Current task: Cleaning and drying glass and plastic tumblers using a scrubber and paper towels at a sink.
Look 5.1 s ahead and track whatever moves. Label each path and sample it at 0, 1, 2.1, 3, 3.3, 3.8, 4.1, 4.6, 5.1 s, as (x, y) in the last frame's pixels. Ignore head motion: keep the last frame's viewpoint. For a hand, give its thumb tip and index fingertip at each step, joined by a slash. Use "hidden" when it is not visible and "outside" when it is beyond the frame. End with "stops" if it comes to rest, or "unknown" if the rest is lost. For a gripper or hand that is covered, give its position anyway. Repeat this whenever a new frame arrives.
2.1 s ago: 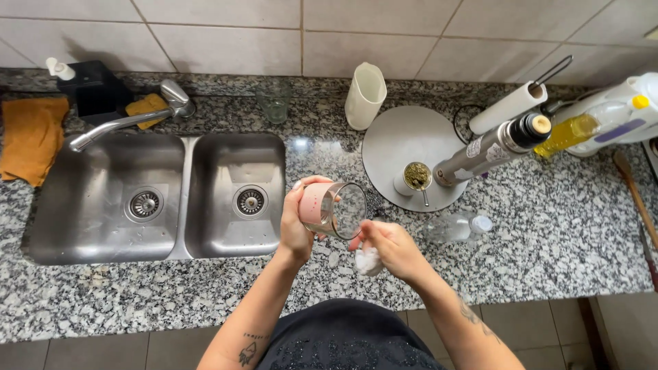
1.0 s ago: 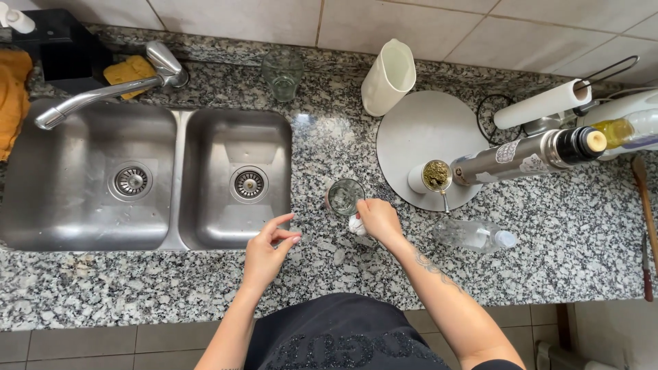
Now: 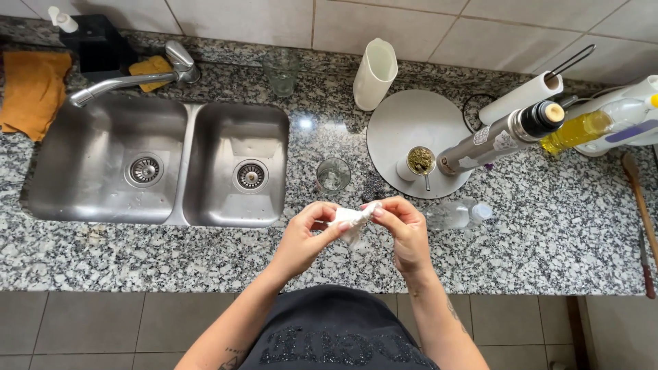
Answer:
crumpled white paper towel: (354, 219) (358, 227) (338, 218) (357, 213) (352, 212) (351, 217) (354, 213) (355, 224) (337, 231)
left hand: (348, 224)/(338, 226) (350, 218)/(344, 214) (334, 214)/(331, 197) (357, 225)/(347, 224) (352, 220)/(347, 221) (343, 208)/(348, 209) (343, 221)/(340, 212) (344, 223)/(343, 220) (337, 232)/(335, 221)
right hand: (372, 209)/(372, 206) (370, 235)/(381, 205) (365, 222)/(367, 219) (373, 205)/(370, 210) (346, 226)/(367, 205) (356, 215)/(360, 211) (363, 210)/(368, 207) (345, 234)/(358, 216) (347, 231)/(366, 218)

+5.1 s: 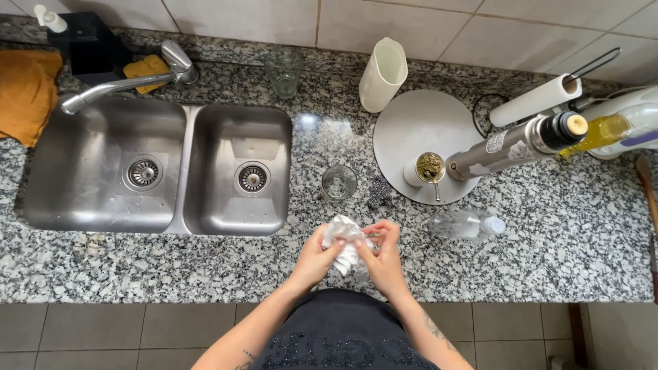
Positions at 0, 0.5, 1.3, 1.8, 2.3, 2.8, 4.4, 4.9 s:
clear glass tumbler with pink label: (339, 183) (339, 174) (344, 208) (372, 214) (391, 221) (412, 219) (368, 216) (378, 211)
crumpled white paper towel: (345, 242) (338, 186) (368, 203) (406, 210) (412, 240) (436, 215) (457, 202) (432, 208)
left hand: (346, 243)/(343, 231) (315, 215)/(315, 209) (330, 194)/(357, 204) (375, 243)/(355, 188) (355, 186)/(390, 188) (400, 274)/(391, 173) (365, 242)/(369, 200) (383, 258)/(364, 188)
right hand: (356, 241)/(376, 227) (340, 210)/(346, 185) (363, 200)/(362, 206) (402, 201)/(389, 231) (405, 248)/(406, 233) (443, 213)/(423, 241) (458, 213)/(465, 200) (463, 191)/(463, 182)

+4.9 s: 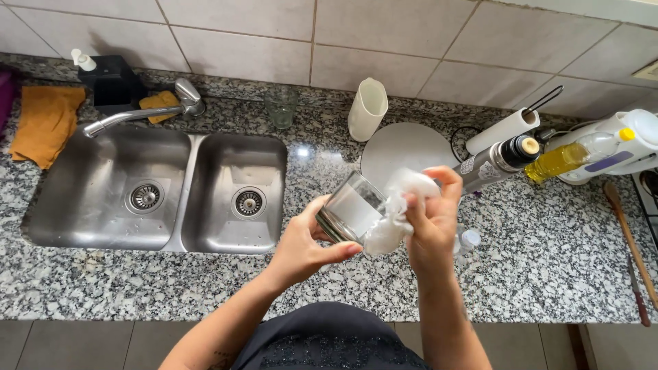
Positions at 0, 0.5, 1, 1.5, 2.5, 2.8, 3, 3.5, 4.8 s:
clear glass tumbler with pink label: (353, 210) (356, 218) (355, 220) (367, 212) (380, 212) (369, 213) (369, 208) (370, 223) (358, 223)
crumpled white paper towel: (399, 209) (373, 230) (355, 238) (387, 228) (393, 236) (365, 241) (373, 231) (403, 221) (349, 247)
left hand: (358, 253)/(344, 198) (339, 229)/(348, 210) (316, 196)/(351, 193) (359, 251)/(361, 194) (364, 218)/(365, 185) (349, 188)/(361, 183) (350, 197)/(356, 185) (365, 272)/(374, 185) (336, 192)/(351, 190)
right hand: (422, 193)/(423, 186) (365, 257)/(363, 227) (337, 246)/(354, 230) (358, 236)/(366, 232) (359, 229)/(368, 229) (339, 238)/(357, 226) (338, 234)/(351, 226) (388, 201)/(378, 199) (326, 245)/(340, 236)

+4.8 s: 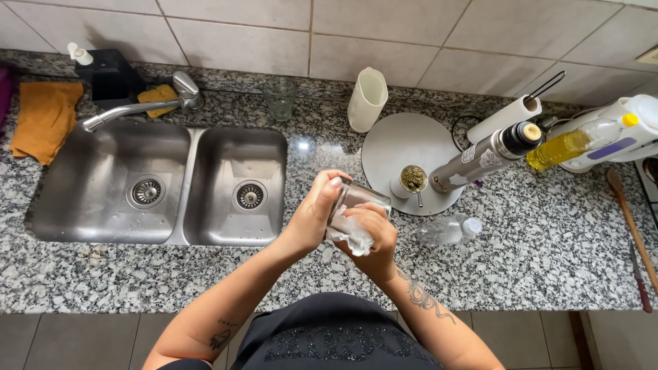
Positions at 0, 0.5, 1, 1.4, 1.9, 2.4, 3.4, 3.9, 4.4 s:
clear glass tumbler with pink label: (360, 211) (361, 205) (360, 213) (362, 197) (357, 201) (378, 197) (378, 200) (373, 201) (372, 203)
crumpled white paper towel: (352, 235) (370, 227) (393, 208) (373, 211) (378, 226) (413, 210) (419, 214) (410, 223) (408, 213)
left hand: (338, 180)/(353, 179) (337, 189)/(350, 182) (366, 253)/(363, 209) (333, 202)/(348, 173) (332, 195)/(343, 175) (363, 238)/(345, 173) (363, 238)/(377, 199) (371, 220)/(359, 178) (362, 238)/(377, 202)
right hand: (328, 234)/(342, 224) (347, 220)/(351, 235) (384, 184)/(370, 202) (370, 197)/(365, 215) (375, 221)/(367, 223) (415, 196)/(404, 204) (411, 193)/(402, 214) (414, 216)/(389, 224) (414, 194)/(388, 217)

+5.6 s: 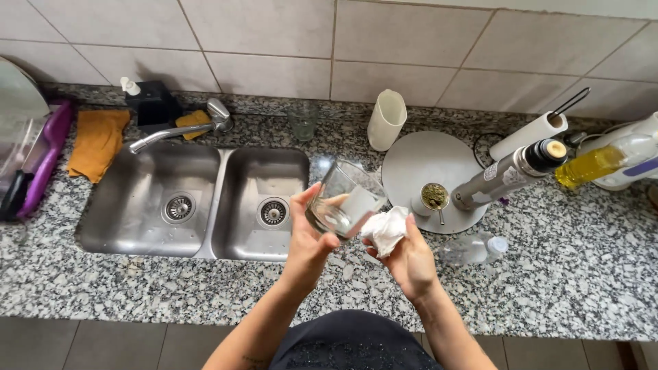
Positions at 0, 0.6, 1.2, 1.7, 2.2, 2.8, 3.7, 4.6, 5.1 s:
clear glass tumbler with pink label: (345, 199) (386, 211) (384, 233) (355, 190) (367, 204) (362, 213) (362, 205) (364, 215) (360, 208)
crumpled white paper towel: (386, 230) (393, 215) (402, 197) (382, 224) (400, 203) (423, 219) (376, 232) (395, 234) (405, 236)
left hand: (338, 244)/(319, 191) (396, 253)/(359, 205) (416, 247)/(403, 192) (321, 181)/(348, 160) (333, 185)/(360, 170) (328, 186)/(365, 175) (325, 189)/(362, 178) (327, 192)/(361, 181) (322, 185)/(352, 174)
right hand: (413, 216)/(379, 217) (407, 206)/(369, 198) (418, 211)/(380, 196) (393, 247)/(387, 215) (394, 239)/(391, 203) (440, 241)/(419, 219) (370, 258)/(365, 239) (398, 244)/(391, 236) (390, 230)/(381, 223)

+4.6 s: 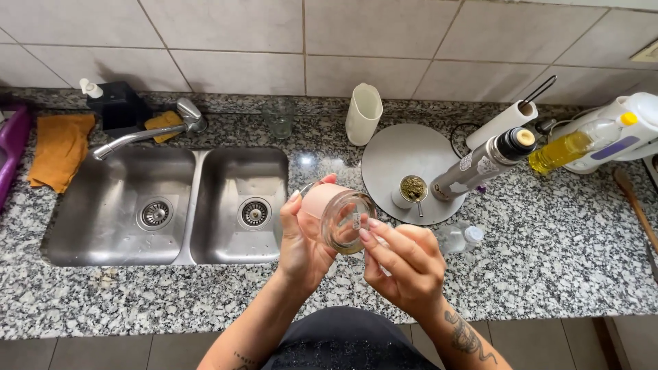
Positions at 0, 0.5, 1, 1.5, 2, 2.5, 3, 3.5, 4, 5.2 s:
clear glass tumbler with pink label: (338, 215) (336, 207) (324, 204) (328, 205) (322, 204) (324, 203) (318, 203) stops
crumpled white paper towel: (368, 234) (378, 234) hidden hidden hidden (370, 219) hidden hidden hidden hidden
left hand: (298, 194)/(334, 180) (295, 186)/(327, 173) (284, 188)/(316, 171) (286, 188)/(315, 172) (282, 189)/(310, 172) (280, 189)/(307, 170) (270, 192)/(300, 168) (271, 196)/(296, 168) (270, 189)/(301, 168) (272, 194)/(299, 172)
right hand: (372, 242)/(364, 235) (364, 229)/(353, 223) (351, 222)/(341, 218) (354, 226)/(345, 223) (346, 223)/(339, 219) (351, 220)/(342, 217) (346, 224)/(339, 220) (347, 218)/(341, 216) (348, 221)/(340, 221) (337, 212)/(342, 210)

